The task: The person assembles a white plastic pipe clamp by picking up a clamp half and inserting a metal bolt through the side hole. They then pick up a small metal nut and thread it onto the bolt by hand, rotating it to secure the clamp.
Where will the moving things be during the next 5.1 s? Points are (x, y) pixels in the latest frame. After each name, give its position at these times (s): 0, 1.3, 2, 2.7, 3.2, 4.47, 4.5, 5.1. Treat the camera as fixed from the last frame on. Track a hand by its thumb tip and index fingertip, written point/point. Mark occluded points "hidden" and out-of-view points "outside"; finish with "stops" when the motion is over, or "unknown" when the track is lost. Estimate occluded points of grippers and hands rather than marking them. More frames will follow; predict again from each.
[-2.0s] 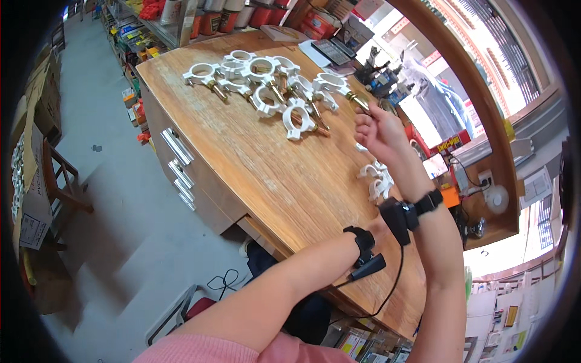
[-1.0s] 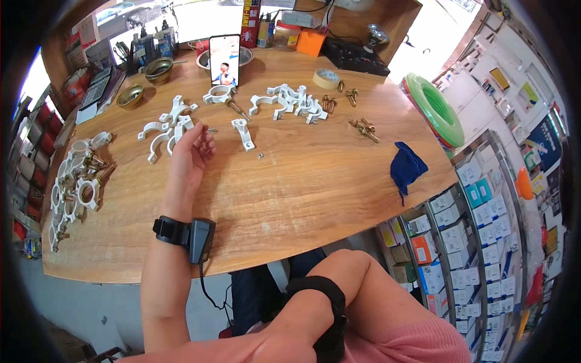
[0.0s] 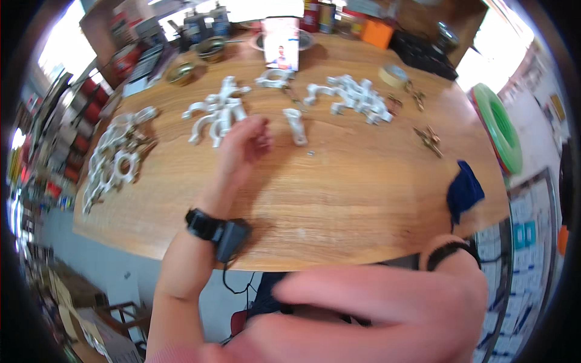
white clamp half with threaded socket: hidden hidden (334, 105) (294, 153) (281, 143) (286, 145) stops
left hand: (256, 120)/(265, 122) (239, 114)/(238, 140) (261, 125)/(267, 135) (290, 165)/(288, 114) (287, 152)/(284, 117) (286, 152)/(282, 125) stops
right hand: outside/(263, 353) (370, 106)/(380, 126) (339, 108)/(333, 102) (318, 141)/(299, 126) (307, 136)/(305, 126) (303, 147)/(296, 141) (303, 145)/(296, 140) (314, 133)/(308, 136)

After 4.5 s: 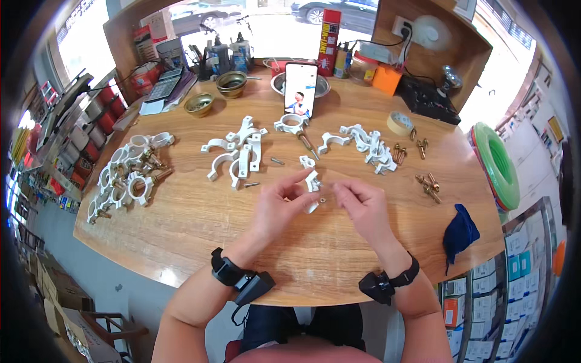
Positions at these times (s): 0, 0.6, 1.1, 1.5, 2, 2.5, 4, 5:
white clamp half with threaded socket: (312, 190) (312, 190) (311, 192) (313, 194) (312, 192) (312, 190) (307, 189) (305, 207)
small silver bolt: (320, 186) (317, 185) (318, 187) (321, 189) (319, 187) (319, 184) (340, 182) hidden
left hand: (313, 196)/(311, 172) (316, 195)/(311, 173) (315, 198)/(310, 177) (316, 201)/(312, 179) (315, 200)/(311, 177) (316, 197)/(310, 175) (312, 191)/(308, 173) (312, 199)/(316, 189)
right hand: (332, 192)/(324, 186) (339, 181)/(332, 183) (338, 181)/(331, 182) (326, 187)/(323, 198) (327, 183)/(323, 190) (327, 181)/(320, 190) (334, 189)/(336, 182) (329, 185)/(319, 191)

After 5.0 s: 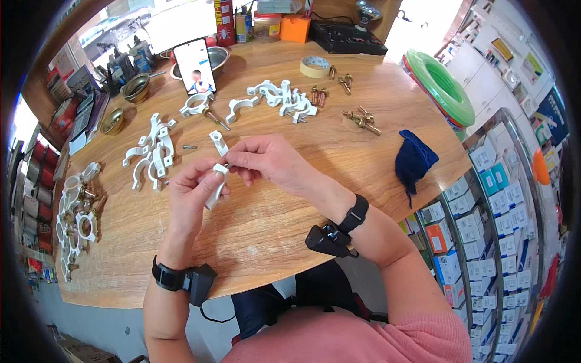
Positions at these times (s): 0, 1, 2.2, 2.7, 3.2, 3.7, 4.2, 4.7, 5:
white clamp half with threaded socket: (217, 185) (214, 172) (225, 159) (220, 157) (232, 161) (220, 157) stops
small silver bolt: hidden hidden (228, 149) (216, 150) (237, 151) (229, 150) stops
left hand: (219, 174)/(222, 162) (196, 167)/(187, 158) (232, 174)/(219, 141) (224, 169)/(214, 141) (235, 174)/(225, 146) (230, 169)/(220, 144) stops
right hand: (232, 154)/(227, 163) (249, 142)/(256, 151) (238, 155)/(240, 148) (243, 153)/(233, 144) (238, 155)/(236, 148) (241, 155)/(236, 150) (242, 150)/(238, 147) (244, 148)/(238, 144) (253, 138)/(244, 131)

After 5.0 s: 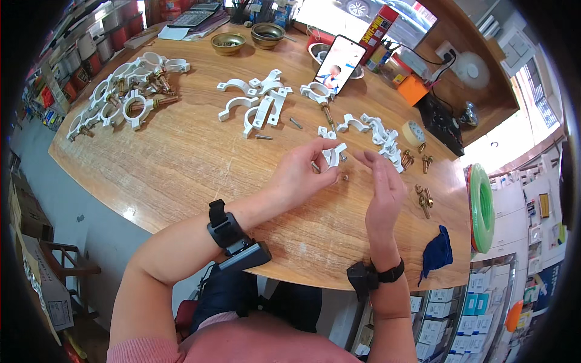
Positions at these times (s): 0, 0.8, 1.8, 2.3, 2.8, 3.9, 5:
white clamp half with threaded socket: (333, 156) (330, 154) (333, 157) (319, 161) (330, 176) (301, 162) (295, 206)
small silver bolt: (343, 157) (339, 156) (345, 159) hidden hidden (350, 177) hidden
left hand: (332, 171)/(336, 144) (331, 171)/(332, 146) (333, 172)/(336, 145) (324, 150)/(329, 140) (343, 165)/(348, 160) (314, 126)/(319, 130) (323, 192)/(346, 201)
right hand: (376, 164)/(366, 152) (368, 161)/(354, 155) (346, 163)/(342, 160) (350, 172)/(352, 166) (356, 162)/(339, 165) (356, 172)/(355, 171) (265, 102)/(278, 92)

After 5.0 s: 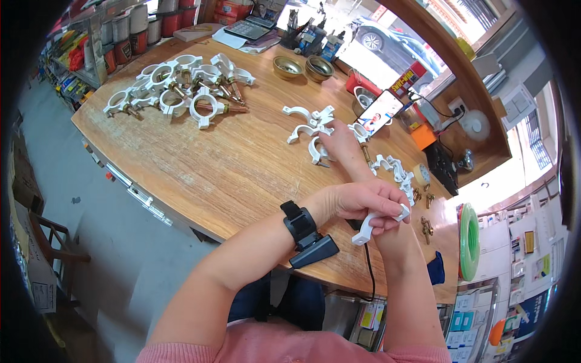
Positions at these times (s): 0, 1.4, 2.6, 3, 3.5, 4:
white clamp half with threaded socket: (374, 221) (394, 204) (391, 213) (393, 221) (391, 203) (395, 217)
plain white clamp half: (324, 133) (383, 208) (380, 212) (383, 215) (383, 202) (390, 214)
left hand: (399, 212)/(406, 220) (389, 199)/(395, 191) (389, 197)/(389, 193) (389, 211)/(395, 199) (392, 212)/(395, 194) (399, 205)/(400, 195)
right hand: (321, 133)/(331, 127) (395, 220)/(404, 207) (401, 211)/(403, 206) (407, 214)/(411, 209) (404, 211)/(409, 208) (408, 204)/(406, 196)

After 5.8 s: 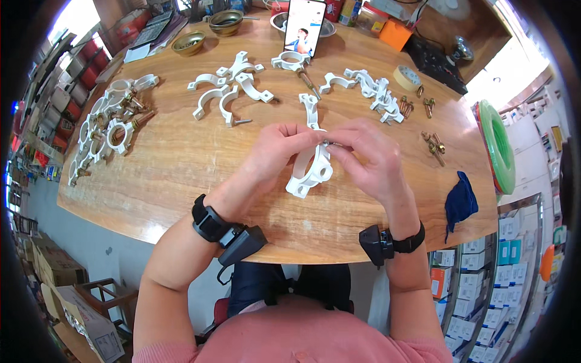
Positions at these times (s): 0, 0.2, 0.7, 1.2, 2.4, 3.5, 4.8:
white clamp half with threaded socket: (318, 169) (319, 170) (312, 166) (312, 162) (307, 165) (303, 167) (316, 159)
small silver bolt: (328, 142) (331, 142) (327, 141) (325, 134) (320, 138) (318, 138) (321, 130)
small metal nut: (329, 142) (333, 142) (328, 141) (326, 134) (322, 138) (322, 139) (323, 130)
left hand: (319, 134)/(318, 143) (320, 135)/(319, 149) (318, 130)/(321, 142) (316, 126)/(318, 138) (310, 131)/(316, 138) (303, 138)/(310, 144) (311, 126)/(315, 131)

